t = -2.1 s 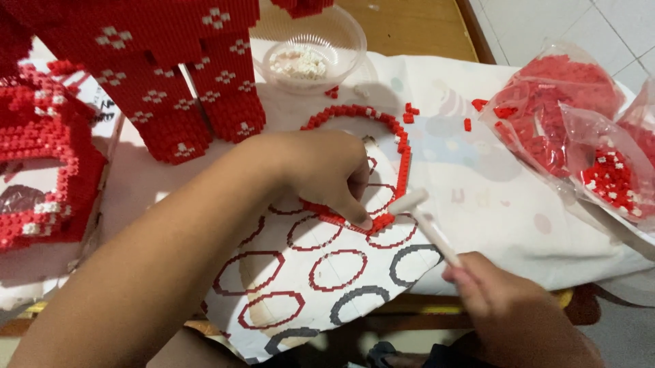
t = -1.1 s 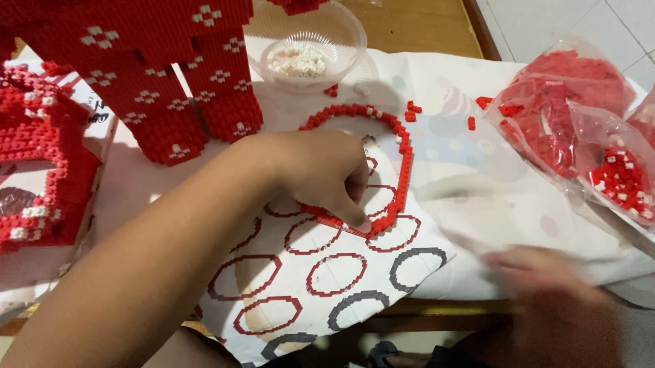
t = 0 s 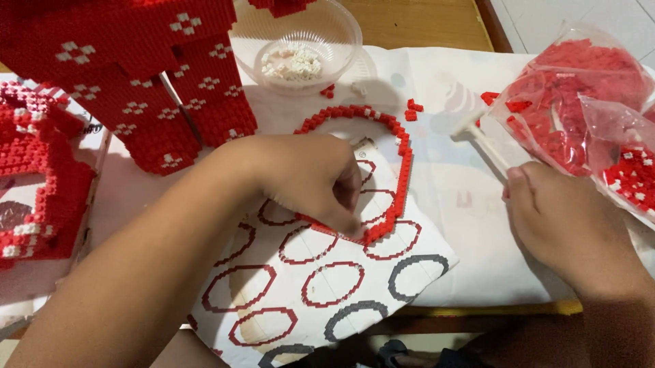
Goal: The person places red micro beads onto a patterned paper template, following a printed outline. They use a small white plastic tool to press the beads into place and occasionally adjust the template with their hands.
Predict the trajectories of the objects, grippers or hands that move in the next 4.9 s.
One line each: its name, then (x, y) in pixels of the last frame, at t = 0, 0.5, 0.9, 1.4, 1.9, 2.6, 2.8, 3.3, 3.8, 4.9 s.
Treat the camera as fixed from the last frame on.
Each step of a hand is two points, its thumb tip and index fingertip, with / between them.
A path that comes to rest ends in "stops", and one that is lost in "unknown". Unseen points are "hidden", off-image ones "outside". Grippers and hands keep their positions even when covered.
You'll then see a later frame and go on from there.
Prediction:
red micro-brick ring: (351, 172) (350, 173) (348, 171) (351, 158) (350, 161) (353, 175) (353, 178) (346, 189) stops
left hand: (358, 234)/(332, 226) (349, 245)/(331, 232) (340, 240)/(320, 228) (348, 243)/(320, 225) (345, 241)/(322, 230) (354, 253)/(310, 228) (358, 253)/(309, 229) (351, 244)/(312, 232) (349, 249)/(310, 234) (360, 254)/(306, 229)
right hand: (520, 172)/(518, 201) (389, 79)/(423, 104) (391, 126)/(399, 130) (390, 102)/(398, 101) (379, 103)/(390, 93) (383, 120)/(390, 111) (373, 126)/(384, 114) (379, 161)/(370, 132) (379, 167)/(367, 133) (382, 158)/(369, 131)

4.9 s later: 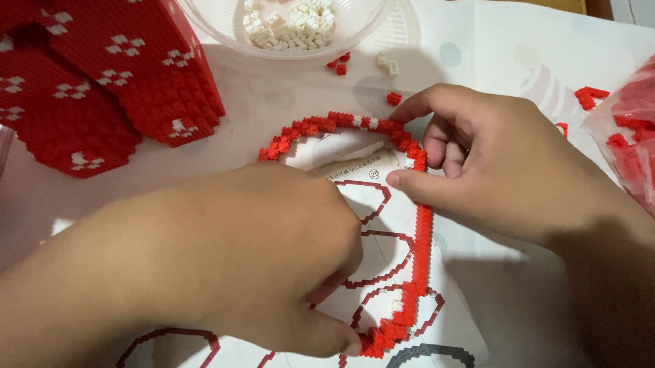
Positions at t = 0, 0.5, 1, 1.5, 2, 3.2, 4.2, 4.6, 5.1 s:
red micro-brick ring: (341, 231) (334, 217) (335, 220) (328, 220) (329, 218) (329, 218) (313, 208) (322, 203) (318, 200)
tiny red brick: (393, 98) (393, 98) (393, 98) (405, 106) (420, 117) (442, 81) (426, 102) stops
tiny red brick: hidden hidden hidden hidden hidden hidden (381, 184) (378, 191) (355, 269)
left hand: (342, 343)/(265, 300) (312, 338)/(291, 314) (313, 344)/(302, 317) (338, 334)/(302, 313) (417, 127)/(424, 146) (385, 156)/(375, 180) (262, 301)/(280, 310) (259, 293)/(284, 302) (246, 269)/(275, 299)
right hand: (402, 181)/(390, 134) (549, 45)/(537, 51) (494, 78)/(486, 68) (419, 117)/(377, 100) (406, 124)/(437, 103) (436, 85)/(447, 81) (380, 210)/(378, 178) (389, 200)/(385, 193) (354, 271)/(361, 268)

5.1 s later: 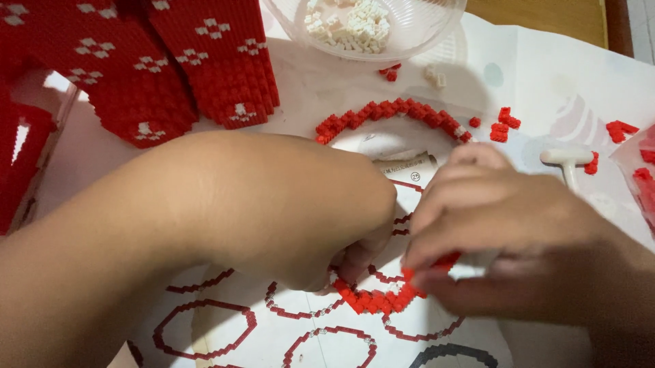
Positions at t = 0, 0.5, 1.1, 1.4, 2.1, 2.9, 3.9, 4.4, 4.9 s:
red micro-brick ring: (387, 204) (391, 204) (392, 203) (393, 203) (393, 207) (389, 211) (401, 222) (398, 221) (388, 227)
tiny red brick: (408, 274) (394, 304) hidden hidden hidden hidden hidden hidden hidden
left hand: (310, 262)/(330, 293) (329, 303)/(328, 297) (335, 307)/(329, 291) (333, 298)/(320, 288) (331, 302)/(325, 296) (328, 312)/(321, 295) (338, 315)/(318, 298) (350, 336)/(328, 304) (345, 343)/(326, 313)
right hand: (407, 276)/(414, 274) (406, 290)/(400, 300) (403, 285)/(402, 298) (423, 297)/(415, 204) (398, 294)/(420, 311) (404, 296)/(410, 315) (486, 179)/(521, 162) (488, 157)/(495, 162) (450, 173)/(466, 158)

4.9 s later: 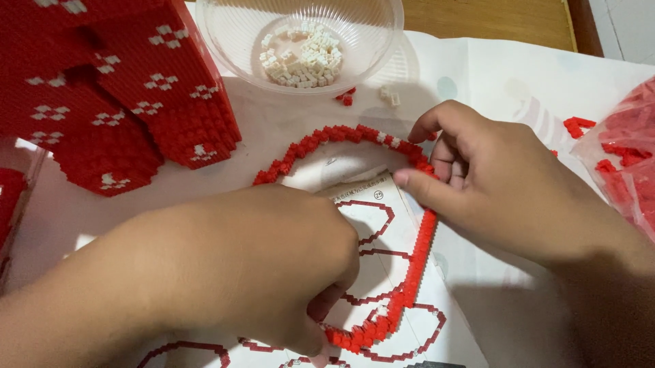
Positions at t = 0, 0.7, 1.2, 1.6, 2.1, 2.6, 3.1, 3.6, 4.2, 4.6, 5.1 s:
red micro-brick ring: (343, 235) (345, 230) (347, 218) (340, 211) (331, 213) (324, 213) (325, 215) (340, 223) (337, 223) (345, 221) (344, 220)
short red brick: (546, 155) (546, 155) (546, 155) (550, 151) (356, 211) (359, 211) (356, 217) (362, 319) hidden hidden hidden
left hand: (307, 350)/(288, 322) (311, 333)/(292, 313) (315, 326)/(312, 312) (287, 313)/(288, 306) (289, 318)/(294, 310) (284, 317)/(286, 312) (289, 315)/(283, 316) (290, 331)/(304, 327) (287, 325)/(291, 326) (290, 325)/(295, 325) (289, 318)/(296, 322)
right hand: (405, 179)/(419, 163) (563, 81)/(548, 88) (585, 115)/(584, 133) (551, 167)/(555, 158) (372, 211)/(354, 207) (369, 214)/(360, 204) (370, 221)/(362, 216) (381, 319)/(376, 312) (374, 341)/(382, 325) (411, 350)/(396, 325) (408, 344)/(392, 312)

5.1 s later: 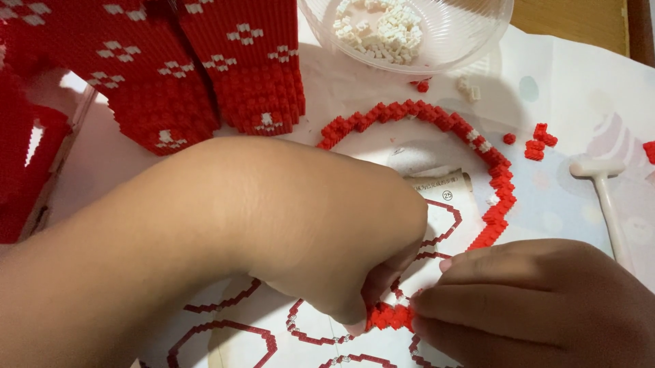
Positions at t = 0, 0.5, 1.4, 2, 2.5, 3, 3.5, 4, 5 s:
left hand: (349, 307)/(351, 311) (352, 309)/(346, 304) (349, 305)/(345, 305) (351, 315)/(352, 309) (352, 313)/(353, 313) (348, 300)/(352, 308) (351, 303)/(347, 303) (352, 305)/(355, 306) (345, 327)/(350, 309)
right hand: (454, 348)/(437, 313) (448, 351)/(436, 313) (434, 336)/(443, 314) (417, 344)/(432, 328) (448, 362)/(435, 323) (459, 355)/(452, 324) (459, 364)/(446, 329) (435, 350)/(435, 316) (441, 358)/(437, 342)

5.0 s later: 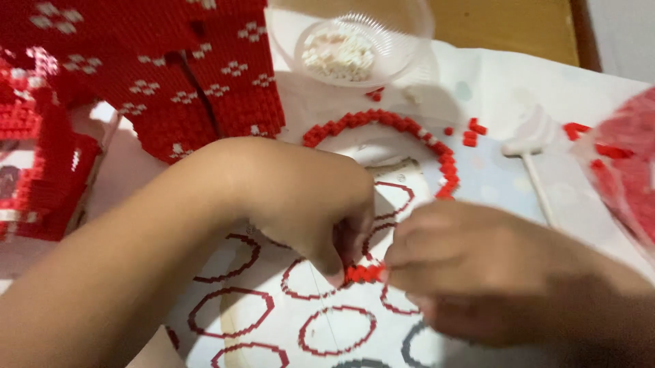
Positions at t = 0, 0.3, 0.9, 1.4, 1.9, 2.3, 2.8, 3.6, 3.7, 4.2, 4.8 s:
small white plastic hammer: (537, 186) (537, 186) (569, 211) (511, 283) (460, 278) (518, 303) (470, 270) hidden hidden hidden hidden
left hand: (334, 281)/(338, 270) (340, 283)/(343, 268) (355, 285)/(338, 260) (353, 291)/(340, 262) (353, 293)/(337, 267) (351, 297)/(334, 272) (352, 296)/(332, 272) (353, 296)/(326, 267) (353, 295)/(326, 268) (358, 287)/(318, 255) (310, 261)/(310, 261)
right hand: (411, 296)/(409, 288) (553, 228)/(574, 201) (575, 272)/(580, 252) (517, 338)/(517, 308) (550, 349)/(533, 313) (566, 356)/(544, 323) (532, 319)/(521, 292) (447, 115)/(446, 126) (441, 123)/(438, 138) (425, 143)/(418, 146) (438, 164)/(435, 169)

